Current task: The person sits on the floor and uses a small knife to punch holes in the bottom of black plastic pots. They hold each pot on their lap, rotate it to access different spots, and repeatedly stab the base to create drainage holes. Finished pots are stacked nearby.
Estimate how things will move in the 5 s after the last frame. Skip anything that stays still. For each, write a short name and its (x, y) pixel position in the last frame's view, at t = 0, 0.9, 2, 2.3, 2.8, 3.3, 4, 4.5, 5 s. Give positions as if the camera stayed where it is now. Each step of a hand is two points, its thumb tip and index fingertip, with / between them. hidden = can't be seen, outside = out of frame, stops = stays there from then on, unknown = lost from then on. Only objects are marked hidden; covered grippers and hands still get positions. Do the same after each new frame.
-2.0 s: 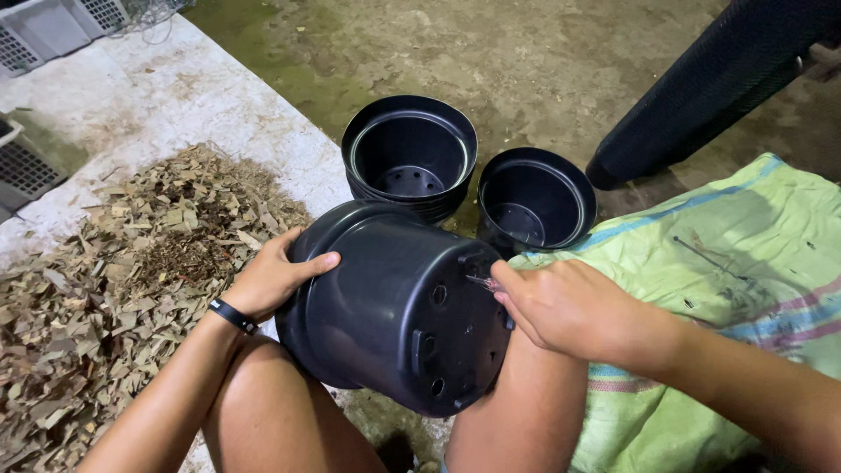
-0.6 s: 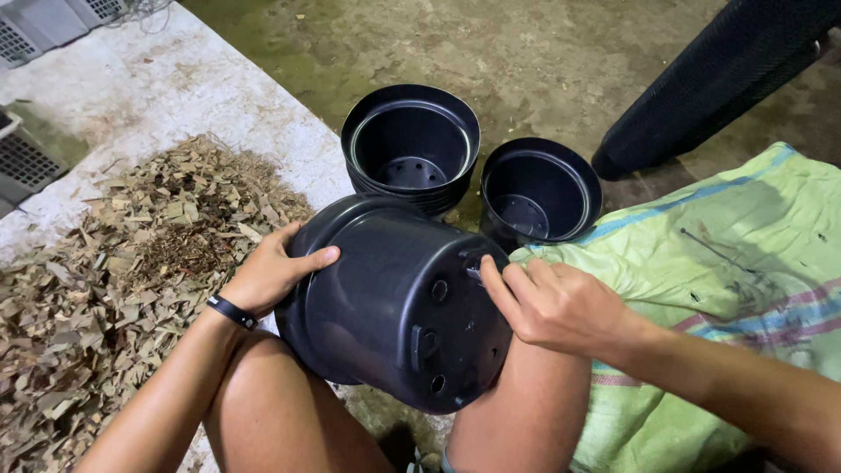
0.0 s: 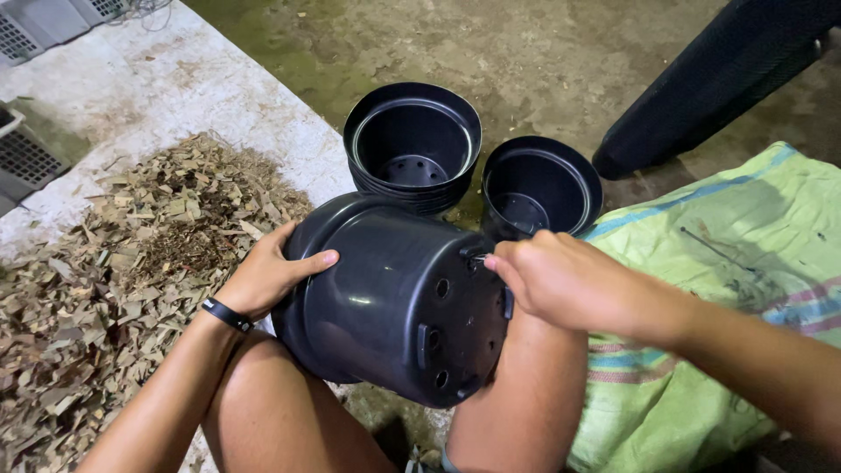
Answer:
small knife: (485, 260) (487, 272) (516, 267) (519, 270) (504, 274) (490, 268) (494, 265) (492, 267) (500, 274)
right hand: (489, 262)/(511, 271) (492, 266)/(507, 288) (523, 268)/(527, 274) (534, 290)/(539, 274) (535, 290)/(516, 259) (519, 275)/(507, 250) (500, 269)/(523, 273) (534, 285)/(522, 258) (503, 269)/(515, 278)

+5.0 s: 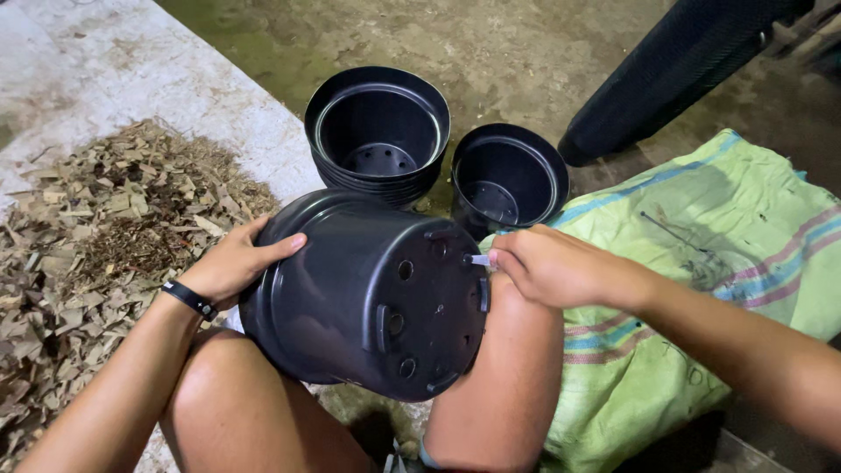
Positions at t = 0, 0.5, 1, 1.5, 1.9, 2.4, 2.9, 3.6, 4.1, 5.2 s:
small knife: (486, 260) (484, 269) (479, 266) (482, 263) (508, 264) (499, 288) (480, 284) (475, 281) (474, 275) (491, 282)
right hand: (489, 255)/(501, 264) (491, 280)/(507, 278) (508, 282)/(514, 275) (486, 264)/(498, 290) (518, 268)/(527, 285) (520, 304)/(506, 275) (518, 300)/(488, 268) (486, 282)/(511, 280) (518, 294)/(513, 278) (527, 297)/(519, 279)

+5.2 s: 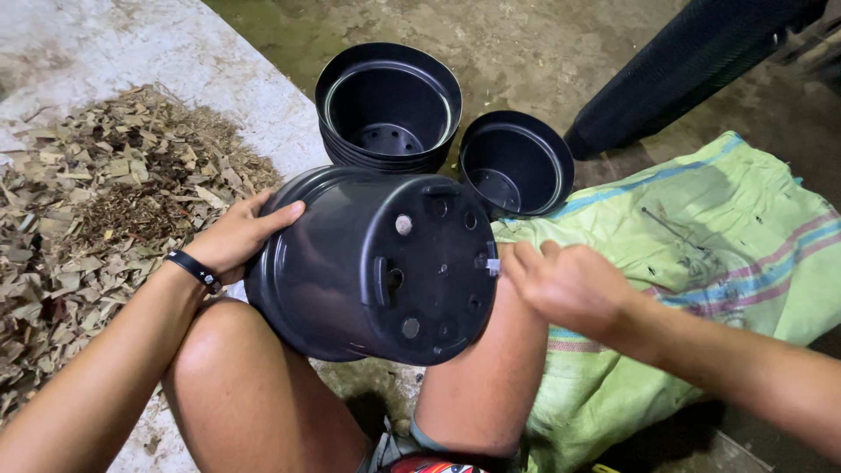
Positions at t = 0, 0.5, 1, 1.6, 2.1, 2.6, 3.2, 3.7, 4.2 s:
black plastic pot: (369, 265) (371, 267) (372, 270) (365, 266) (354, 267) (349, 267) (348, 261) stops
small knife: (494, 265) (501, 270) (490, 271) (528, 264) (505, 295) (480, 279) (471, 276) (484, 281) (472, 283)
left hand: (296, 206)/(295, 196) (299, 205)/(302, 203) (297, 209)/(299, 201) (289, 206)/(298, 206) (272, 215)/(281, 217) (266, 219)/(277, 223) (266, 219)/(270, 213) (269, 216)/(273, 213) (274, 217)/(276, 209)
right hand: (529, 282)/(522, 264) (503, 276)/(500, 278) (498, 282)/(515, 278) (542, 279)/(545, 273) (541, 313)/(517, 288) (519, 300)/(491, 261) (511, 291)/(504, 275) (504, 291)/(498, 277) (512, 301)/(494, 272)

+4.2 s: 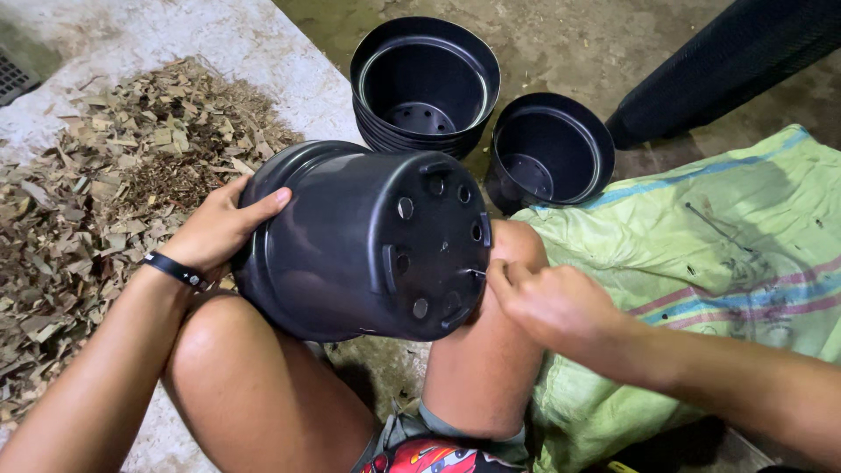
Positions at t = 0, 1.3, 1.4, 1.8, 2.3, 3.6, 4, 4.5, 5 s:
small knife: (481, 273) (494, 284) (496, 281) (489, 285) (498, 284) (482, 297) (489, 292) (487, 289) (503, 297)
right hand: (521, 294)/(505, 264) (503, 281)/(503, 290) (502, 281)/(496, 289) (519, 307)/(511, 284) (507, 295)/(505, 294) (512, 314)/(518, 304) (503, 302)/(514, 303) (496, 296)/(507, 307) (506, 315)/(507, 299)

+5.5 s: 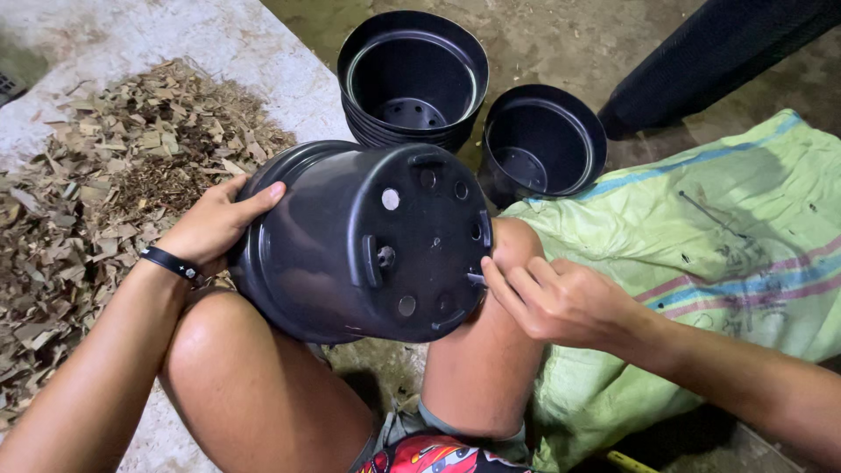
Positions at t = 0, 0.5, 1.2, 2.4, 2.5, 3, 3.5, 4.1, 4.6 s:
black plastic pot: (361, 242) (361, 240) (362, 242) (379, 228) (382, 210) (409, 227) (458, 280) (447, 242) (428, 209)
small knife: (480, 279) (479, 264) (484, 274) (514, 196) (520, 170) (501, 135) (490, 178) (512, 150) (523, 115)
left hand: (276, 187)/(282, 185) (278, 192)/(283, 187) (279, 191)/(284, 188) (275, 172)/(286, 146) (272, 161)/(283, 138) (306, 165)/(285, 149) (381, 309)/(412, 232) (379, 290)/(405, 231) (379, 276)/(384, 205)
right hand: (525, 289)/(491, 259) (489, 274)/(498, 276) (530, 294)/(508, 261) (492, 279)/(490, 172) (493, 259)/(494, 146) (501, 226)/(499, 160) (520, 247)/(503, 196) (516, 216)/(518, 169) (505, 148)/(499, 128)

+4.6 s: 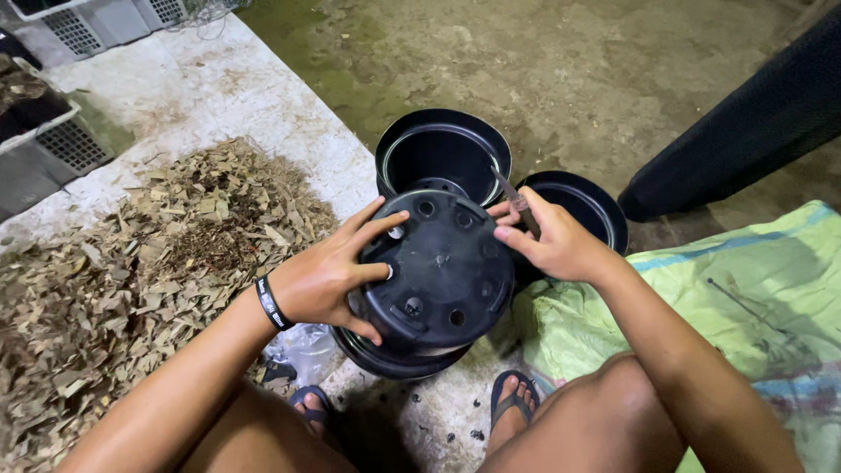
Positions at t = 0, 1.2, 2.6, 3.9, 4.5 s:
black plastic pot: (427, 282) (371, 355) (384, 360) stops
small knife: (518, 202) (495, 344) (491, 345) hidden (487, 359)
left hand: (375, 344)/(385, 278) (345, 363)/(349, 315) (374, 373)/(375, 316) (377, 389)/(381, 323) (375, 385)/(376, 321)
right hand: (502, 231)/(498, 212) (509, 354)/(503, 324) (501, 361)/(524, 336) (529, 371)/(516, 338) (534, 375)/(527, 355)

